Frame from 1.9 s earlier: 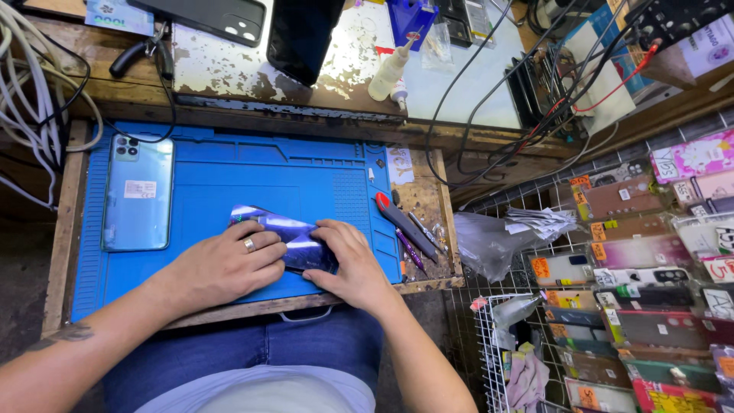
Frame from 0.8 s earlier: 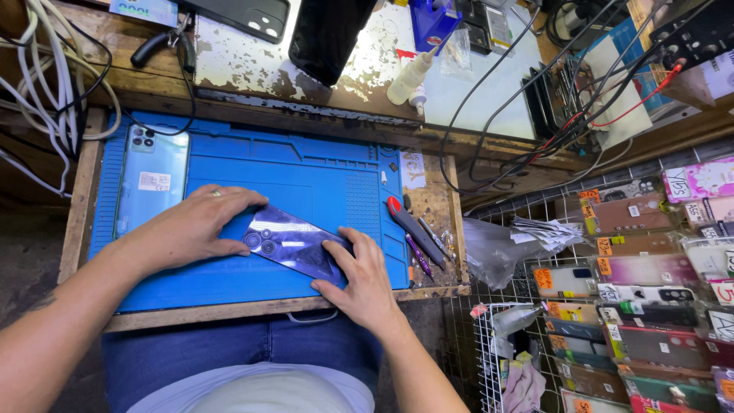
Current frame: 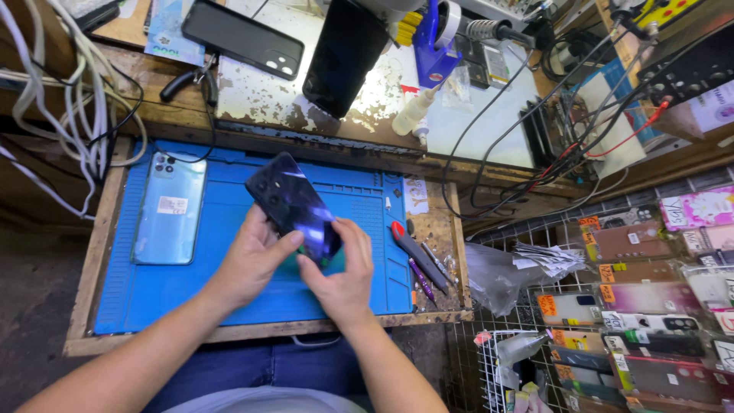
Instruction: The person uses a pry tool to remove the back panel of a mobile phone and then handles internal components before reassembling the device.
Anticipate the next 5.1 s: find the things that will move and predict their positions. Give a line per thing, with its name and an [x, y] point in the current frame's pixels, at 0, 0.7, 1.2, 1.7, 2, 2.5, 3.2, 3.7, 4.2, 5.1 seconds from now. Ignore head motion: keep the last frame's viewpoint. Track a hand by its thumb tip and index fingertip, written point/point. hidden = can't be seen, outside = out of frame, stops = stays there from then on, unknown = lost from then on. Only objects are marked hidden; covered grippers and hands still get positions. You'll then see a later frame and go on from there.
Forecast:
glossy dark purple phone: [294, 209] [292, 231] [286, 232] stops
smartphone in a black case: [345, 56] [345, 59] [340, 146] [310, 168] [301, 168] [303, 173] [292, 164] [295, 164] [295, 166] [313, 187]
left hand: [299, 235]/[291, 190] [293, 233]/[300, 210] [283, 201]/[277, 173] [288, 203]/[284, 162] [275, 194]/[275, 164] [281, 203]/[279, 167] [272, 201]/[265, 160] [274, 204]/[267, 160] [275, 206]/[268, 163] [286, 222]/[289, 182]
right hand: [301, 262]/[333, 226] [354, 90]/[366, 82] [359, 163]/[369, 153] [330, 178]/[338, 166] [311, 191]/[321, 155] [311, 182]/[316, 160] [295, 214]/[319, 152] [294, 215]/[321, 152] [304, 203]/[324, 156] [342, 177]/[331, 175]

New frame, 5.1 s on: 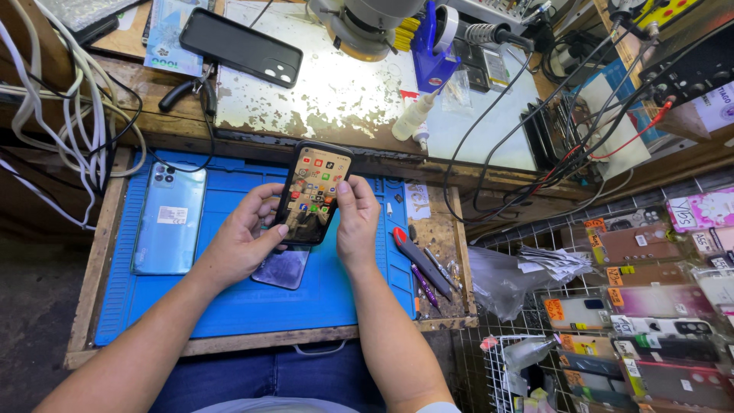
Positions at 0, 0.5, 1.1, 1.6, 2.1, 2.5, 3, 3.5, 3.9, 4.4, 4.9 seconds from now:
glossy dark purple phone: [287, 240] [287, 240] [287, 240] [287, 240] [287, 240] [290, 233] [291, 226] [309, 182] stops
smartphone in a black case: [313, 194] [319, 201] [315, 195] [302, 176] [314, 162] [348, 145] [353, 156] [329, 216] [321, 243] [320, 272] [315, 266]
left hand: [287, 229]/[290, 189] [291, 236]/[295, 195] [287, 230]/[290, 191] [280, 221]/[274, 170] [286, 251]/[254, 225] [291, 246]/[258, 221] [280, 222]/[282, 212] [297, 185]/[301, 168] stops
right hand: [343, 183]/[332, 181] [355, 180]/[341, 183] [339, 188]/[336, 169] [301, 222]/[328, 155] [309, 212]/[339, 151] [332, 192]/[370, 137] [338, 206]/[375, 149] [329, 268]/[357, 202] [321, 291]/[348, 228] [321, 317]/[348, 255] [311, 315]/[340, 250]

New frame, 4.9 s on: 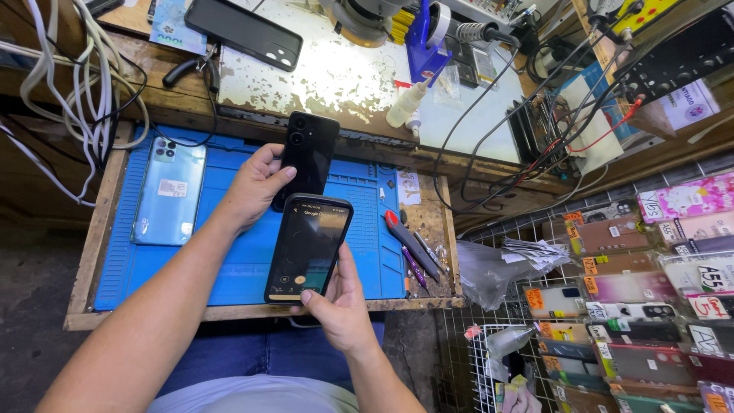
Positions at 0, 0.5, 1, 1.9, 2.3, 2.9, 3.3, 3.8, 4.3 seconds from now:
glossy dark purple phone: [305, 164] [304, 161] [308, 167] [323, 166] [359, 132] [360, 133] [365, 131] [367, 129] [361, 126]
smartphone in a black case: [309, 249] [300, 260] [319, 255] [330, 256] [355, 252] [370, 257] [369, 258] [364, 254] [361, 259]
left hand: [294, 169]/[297, 154] [292, 168]/[294, 154] [297, 173]/[299, 159] [313, 169]/[315, 157] [346, 139]/[350, 123] [345, 142]/[350, 125] [350, 139]/[354, 122] [353, 137]/[357, 120] [347, 135]/[349, 119]
right hand: [304, 295]/[334, 234] [299, 308]/[330, 240] [314, 307]/[350, 237] [325, 307]/[361, 235] [347, 305]/[388, 233] [356, 311]/[397, 236] [356, 310]/[396, 236] [353, 303]/[394, 232] [350, 304]/[389, 235]

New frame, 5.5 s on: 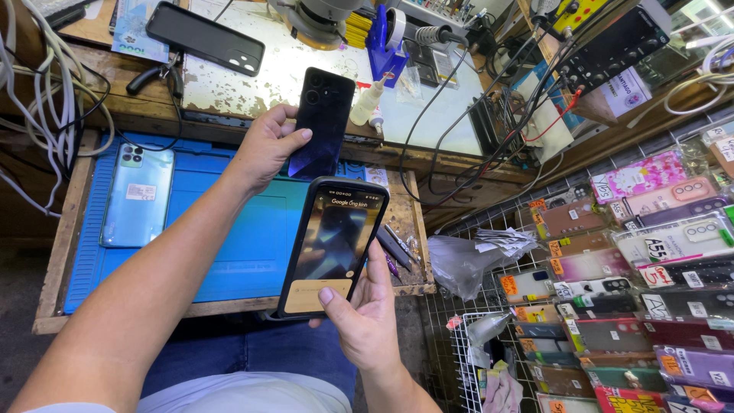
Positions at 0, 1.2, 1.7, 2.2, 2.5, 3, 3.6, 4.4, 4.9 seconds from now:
glossy dark purple phone: [321, 124] [252, 210] [246, 217] stops
smartphone in a black case: [333, 249] [318, 191] [318, 167] [313, 156] [304, 149] [294, 149] [290, 152] [282, 143] [280, 141]
left hand: [309, 133]/[310, 119] [248, 212]/[248, 207] [243, 209]/[224, 212] [270, 180]/[282, 163] [265, 179]/[274, 159] [257, 179]/[267, 161] [256, 178]/[265, 164] [249, 172]/[258, 156] [246, 171]/[257, 156]
right hand: [324, 291]/[357, 226] [320, 220]/[340, 177] [317, 211]/[340, 155] [311, 185]/[335, 144] [303, 185]/[324, 136] [303, 176]/[314, 138] [303, 196]/[315, 147] unknown

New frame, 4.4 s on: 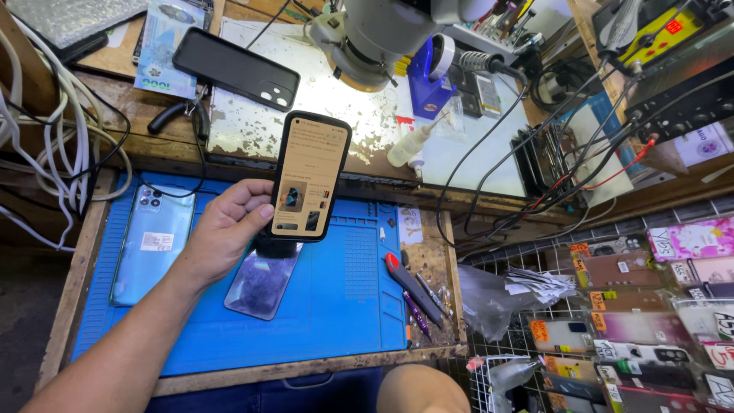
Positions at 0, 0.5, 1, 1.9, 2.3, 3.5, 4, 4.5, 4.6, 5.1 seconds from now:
smartphone in a black case: [310, 177] [309, 175] [310, 178] [316, 186] [316, 184] [317, 187] stops
left hand: [273, 207]/[284, 189] [270, 207]/[282, 190] [272, 208]/[284, 192] [280, 216]/[293, 200] [280, 215]/[291, 199] [281, 218]/[291, 202] stops

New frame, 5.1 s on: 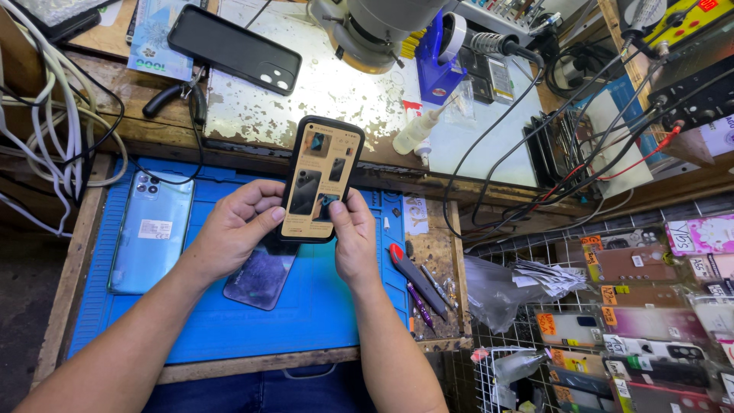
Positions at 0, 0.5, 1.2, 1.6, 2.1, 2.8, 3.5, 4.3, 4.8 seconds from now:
right hand: [330, 205]/[324, 188] [319, 223]/[322, 185] [322, 214]/[321, 186] [324, 212]/[323, 187] [319, 219]/[322, 188] [318, 220]/[322, 188] [337, 208]/[324, 181] stops

